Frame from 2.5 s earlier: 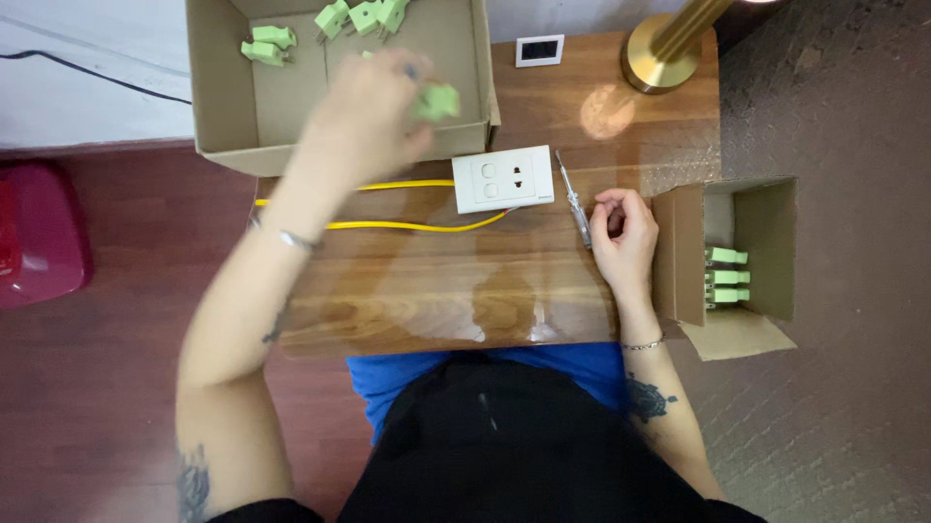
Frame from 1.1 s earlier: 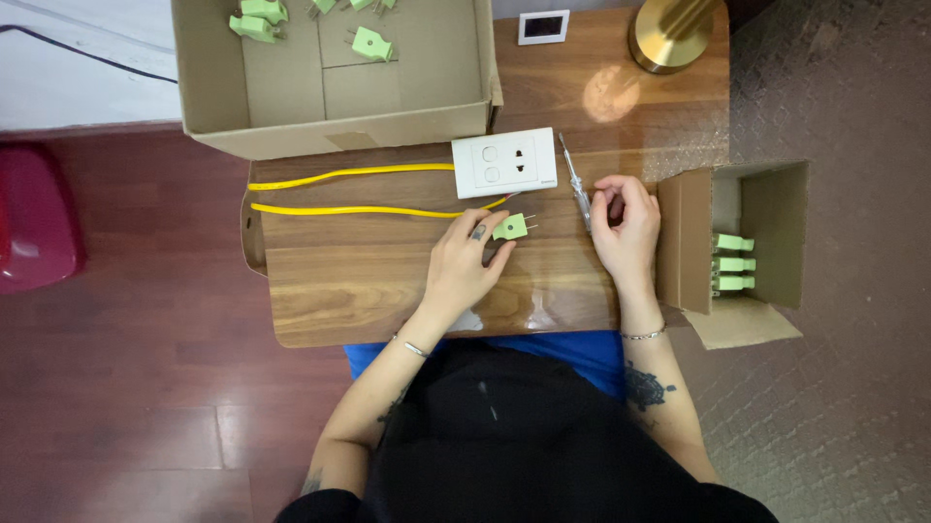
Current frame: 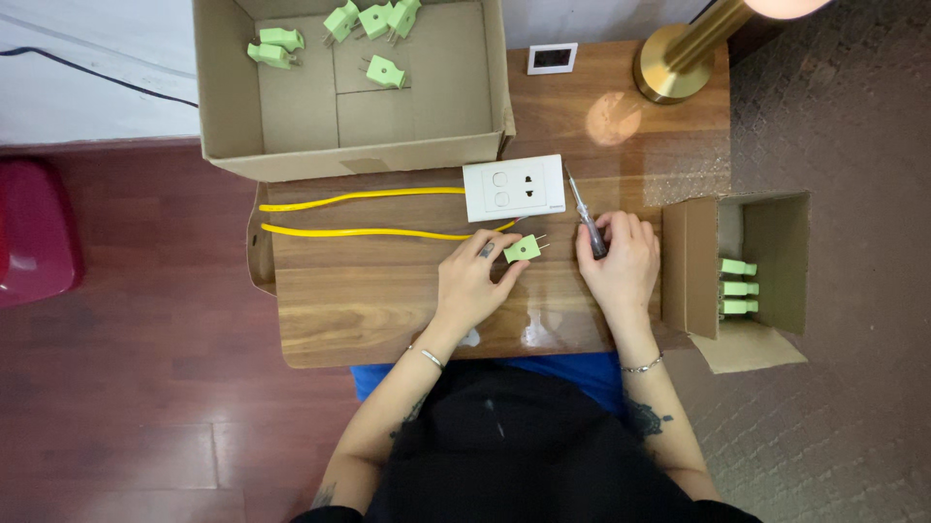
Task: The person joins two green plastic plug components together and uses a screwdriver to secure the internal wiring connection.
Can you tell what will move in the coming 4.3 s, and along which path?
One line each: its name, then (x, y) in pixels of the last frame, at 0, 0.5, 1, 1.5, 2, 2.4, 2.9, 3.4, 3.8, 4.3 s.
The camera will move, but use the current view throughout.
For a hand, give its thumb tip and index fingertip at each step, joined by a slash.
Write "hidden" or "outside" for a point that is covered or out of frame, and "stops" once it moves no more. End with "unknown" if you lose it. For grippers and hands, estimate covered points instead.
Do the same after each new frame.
clear-handled screwdriver: (585, 215) (614, 228) (572, 238) (551, 240) (542, 240) (536, 248) (542, 254) (536, 251) (536, 259) (536, 245)
right hand: (583, 233)/(600, 231) (608, 230)/(623, 230) (559, 240)/(573, 221) (543, 243)/(548, 218) (521, 243)/(530, 230) (527, 244)/(521, 248) (528, 266)/(529, 232) (543, 248)/(516, 243) (513, 268)/(530, 246) (527, 258)/(520, 223)

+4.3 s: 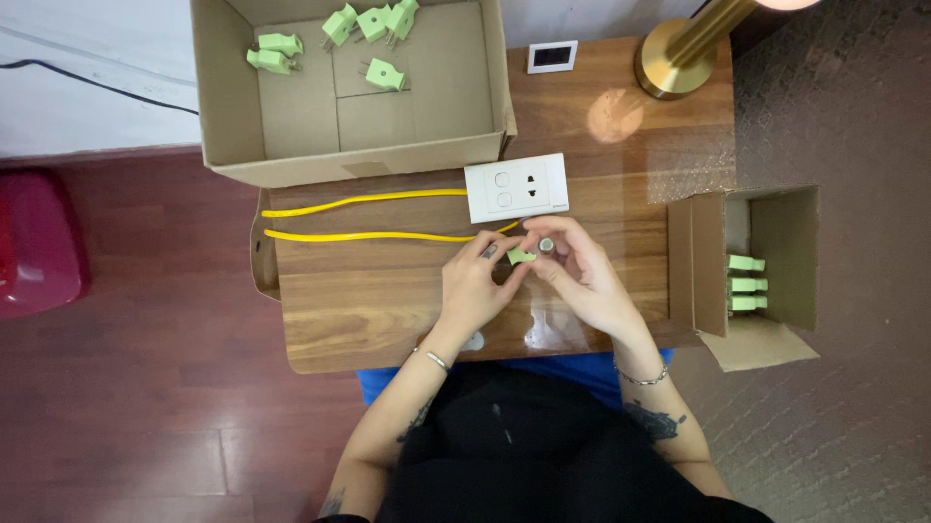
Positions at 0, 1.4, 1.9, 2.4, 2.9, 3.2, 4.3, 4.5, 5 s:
clear-handled screwdriver: (543, 245) (548, 242) (542, 254) (541, 243) (541, 244) (543, 243) (623, 208) (611, 199) (606, 196)
right hand: (534, 259)/(526, 224) (546, 246)/(525, 225) (524, 263)/(531, 246) (536, 260)/(523, 227) (536, 249)/(527, 236) (531, 252)/(530, 229) (623, 220)/(637, 226) (614, 221)/(624, 223) (609, 225)/(617, 219)

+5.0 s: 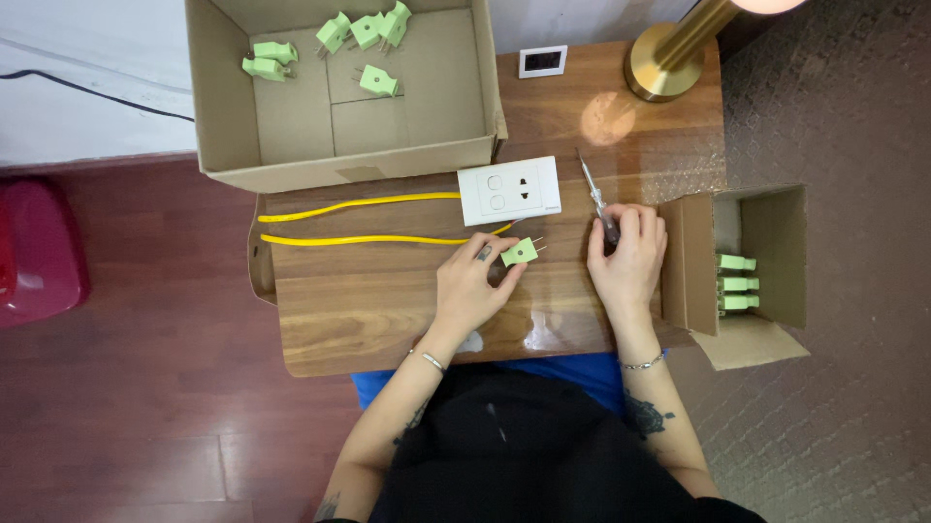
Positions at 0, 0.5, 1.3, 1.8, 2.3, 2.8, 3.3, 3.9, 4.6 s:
green plug base: (519, 253) (519, 254) (516, 254) (512, 270) stops
green plug cover: (519, 251) (519, 252) (516, 252) (512, 269) (514, 266) stops
left hand: (521, 267)/(516, 246) (520, 269)/(516, 246) (514, 269)/(508, 246) (508, 284)/(506, 260) stops
right hand: (600, 225)/(608, 219) (560, 242)/(554, 236) (552, 244)/(548, 240) (540, 255)/(540, 246) (521, 280)/(523, 254) stops

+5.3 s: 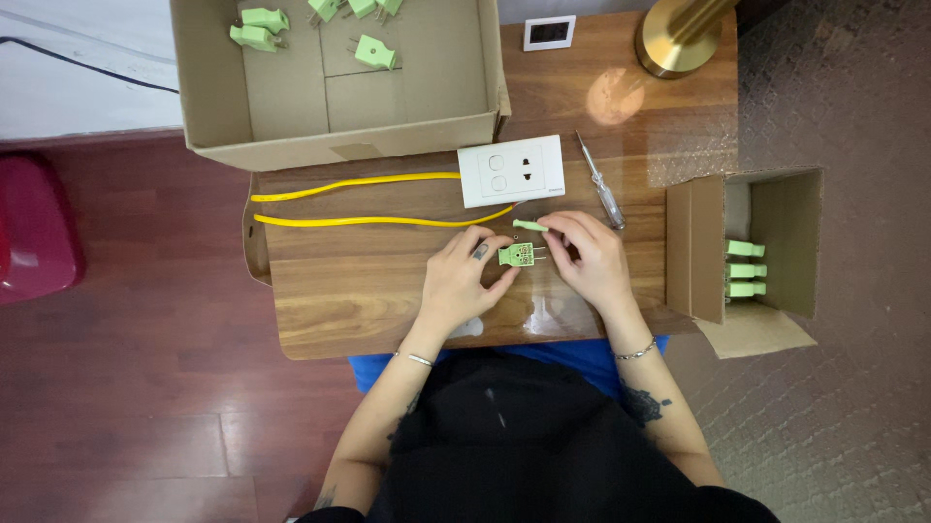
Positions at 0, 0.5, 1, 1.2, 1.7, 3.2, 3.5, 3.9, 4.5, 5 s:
right hand: (546, 232)/(539, 222) (546, 233)/(533, 227) (542, 233)/(533, 227) (547, 230)/(539, 224) (552, 232)/(547, 227) (551, 246)/(550, 243) (553, 241)/(551, 241) (550, 241)/(550, 240) (539, 261)/(540, 258) (548, 248)/(551, 246)

